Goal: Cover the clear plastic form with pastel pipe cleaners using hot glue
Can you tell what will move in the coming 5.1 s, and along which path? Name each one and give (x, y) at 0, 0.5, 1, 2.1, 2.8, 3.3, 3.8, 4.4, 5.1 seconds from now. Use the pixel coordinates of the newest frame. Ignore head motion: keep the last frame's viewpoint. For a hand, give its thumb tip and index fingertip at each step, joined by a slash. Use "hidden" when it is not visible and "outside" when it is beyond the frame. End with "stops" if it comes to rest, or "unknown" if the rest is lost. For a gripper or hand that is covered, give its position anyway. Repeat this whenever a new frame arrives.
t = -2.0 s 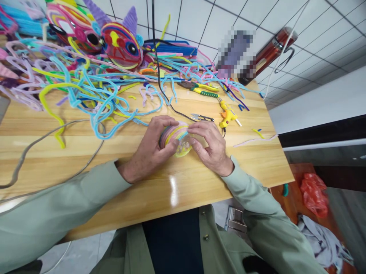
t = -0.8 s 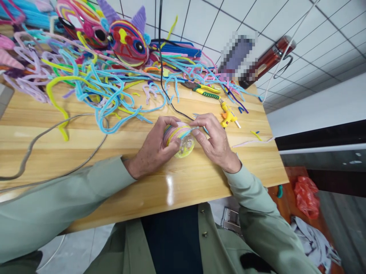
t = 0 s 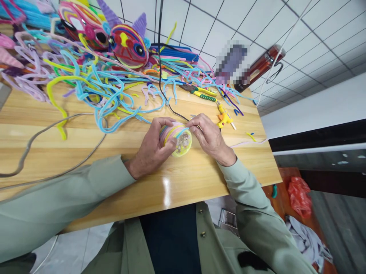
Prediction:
left hand: (177, 139)/(172, 127) (175, 136)/(175, 122) (171, 128)/(174, 122) (176, 131)/(177, 120) (176, 130)/(177, 123) (180, 131)/(179, 122) (179, 131)/(176, 122) (180, 136)/(178, 122) (178, 138)/(178, 122)
right hand: (190, 128)/(186, 129) (190, 131)/(181, 133) (189, 133)/(179, 130) (188, 136)/(179, 130) (188, 131)/(184, 133) (191, 131)/(184, 132) (186, 136)/(183, 131) (185, 136)/(182, 131) (184, 139)/(179, 136)

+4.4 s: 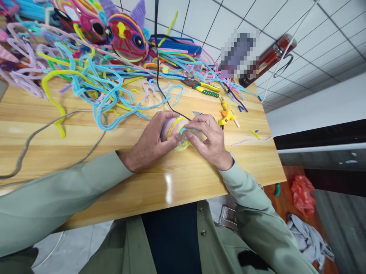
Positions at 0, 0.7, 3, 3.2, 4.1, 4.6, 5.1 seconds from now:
clear plastic form wrapped in pastel pipe cleaners: (176, 132) (175, 133) (182, 137) (182, 137) (181, 135) (179, 134) (171, 124)
light blue pipe cleaner: (186, 129) (183, 130) (200, 127) (199, 126) (183, 137) (181, 132) (187, 111)
left hand: (181, 134)/(179, 119) (179, 136)/(179, 119) (175, 136)/(186, 125) stops
right hand: (186, 134)/(183, 128) (186, 137)/(181, 134) (234, 114)/(231, 117) (227, 115)/(229, 118) (181, 130)/(187, 131) (181, 127)/(186, 127) (209, 129)/(210, 121)

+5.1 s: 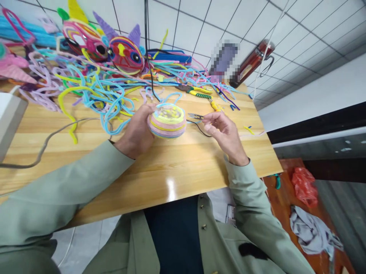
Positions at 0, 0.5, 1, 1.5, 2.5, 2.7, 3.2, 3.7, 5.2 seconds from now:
clear plastic form wrapped in pastel pipe cleaners: (168, 123) (154, 107) (175, 129) (179, 137) (177, 138) (178, 136) (178, 137) (179, 137) (178, 143)
light blue pipe cleaner: (180, 112) (185, 76) (190, 88) (188, 102) (199, 101) (190, 107) (183, 133) (183, 133) (199, 107)
right hand: (201, 126)/(202, 120) (199, 128)/(196, 128) (196, 120)/(191, 119) (185, 128)/(180, 123) (191, 125)/(188, 120) (185, 128)/(182, 123) (183, 131)/(184, 131) (183, 129)/(185, 130) (214, 113)/(223, 117)

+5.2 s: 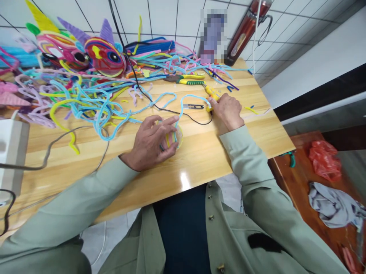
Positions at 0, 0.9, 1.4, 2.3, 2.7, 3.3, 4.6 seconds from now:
clear plastic form wrapped in pastel pipe cleaners: (172, 139) (168, 134) stops
light blue pipe cleaner: (186, 97) (171, 97) (175, 95) stops
yellow hot glue gun: (212, 95) (209, 100) (206, 114) (204, 120) stops
left hand: (176, 141)/(177, 131) (173, 137)/(174, 127) (172, 136)/(170, 125) stops
right hand: (209, 99)/(221, 102) (209, 113)/(206, 112) (207, 128)/(208, 132) (202, 133)/(199, 133) stops

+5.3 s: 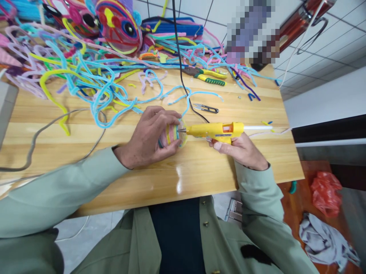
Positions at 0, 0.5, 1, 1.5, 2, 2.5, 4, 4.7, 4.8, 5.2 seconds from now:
yellow hot glue gun: (220, 131) (220, 132) (220, 131) (220, 132) (217, 128) (208, 126) (210, 128) (215, 130) stops
right hand: (211, 146)/(206, 143) (211, 147)/(206, 144) (211, 145)/(206, 142) (211, 148)/(206, 144) (213, 144)/(215, 148) (205, 139)/(202, 142) (207, 140)/(202, 142) (211, 142)/(211, 149) (211, 142)/(212, 150) (212, 143)/(209, 148)

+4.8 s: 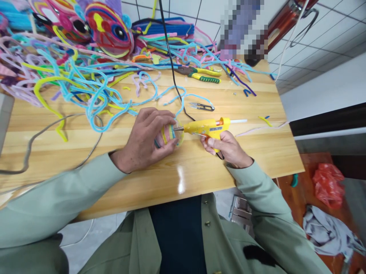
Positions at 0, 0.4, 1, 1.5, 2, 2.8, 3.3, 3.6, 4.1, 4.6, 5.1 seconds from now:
yellow hot glue gun: (210, 128) (212, 129) (211, 129) (213, 131) (214, 131) (213, 131) (213, 131) (214, 131) (214, 131) (215, 133) (223, 131)
right hand: (207, 140)/(209, 148) (207, 141)/(206, 146) (206, 142)/(212, 151) (206, 143)/(204, 144) (207, 142)/(206, 147) (205, 144)/(203, 147) (205, 144)/(206, 148) (205, 143)/(208, 148) (206, 143)/(207, 148) (207, 145)/(202, 143) (211, 144)/(206, 141)

